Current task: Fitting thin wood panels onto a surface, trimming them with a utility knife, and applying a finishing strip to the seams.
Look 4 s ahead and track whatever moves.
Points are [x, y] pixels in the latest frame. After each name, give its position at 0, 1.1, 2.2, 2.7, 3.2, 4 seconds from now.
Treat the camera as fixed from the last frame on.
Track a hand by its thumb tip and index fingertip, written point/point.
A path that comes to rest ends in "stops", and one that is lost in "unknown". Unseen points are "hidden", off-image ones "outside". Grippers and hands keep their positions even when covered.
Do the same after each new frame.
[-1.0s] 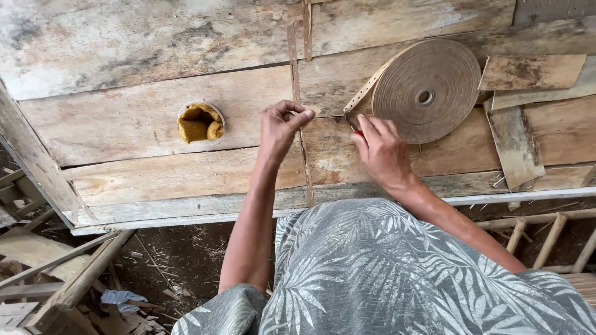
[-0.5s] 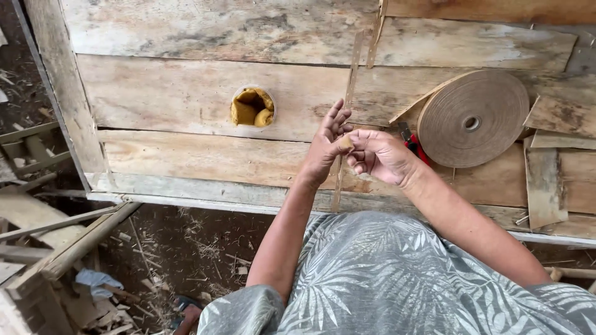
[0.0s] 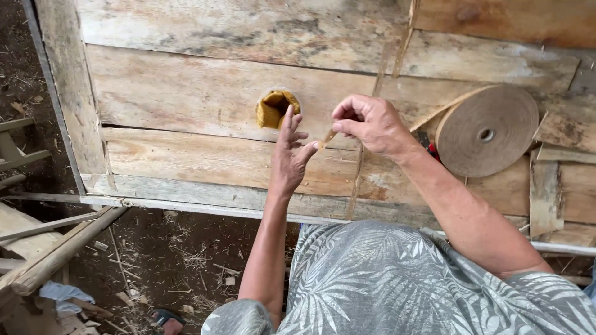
short strip of brown paper tape: [327, 139] hidden [388, 76] [392, 74] [397, 74] [403, 70]
left hand: [320, 142]/[288, 105] [279, 114]/[262, 84] [360, 75]/[362, 58] [380, 60]/[383, 38] [395, 68]/[385, 40] [390, 68]/[382, 40]
right hand: [335, 126]/[335, 116] [281, 88]/[285, 91] [401, 76]/[403, 76] [406, 75]/[412, 75] [404, 77]/[411, 77] [412, 72]/[426, 66]

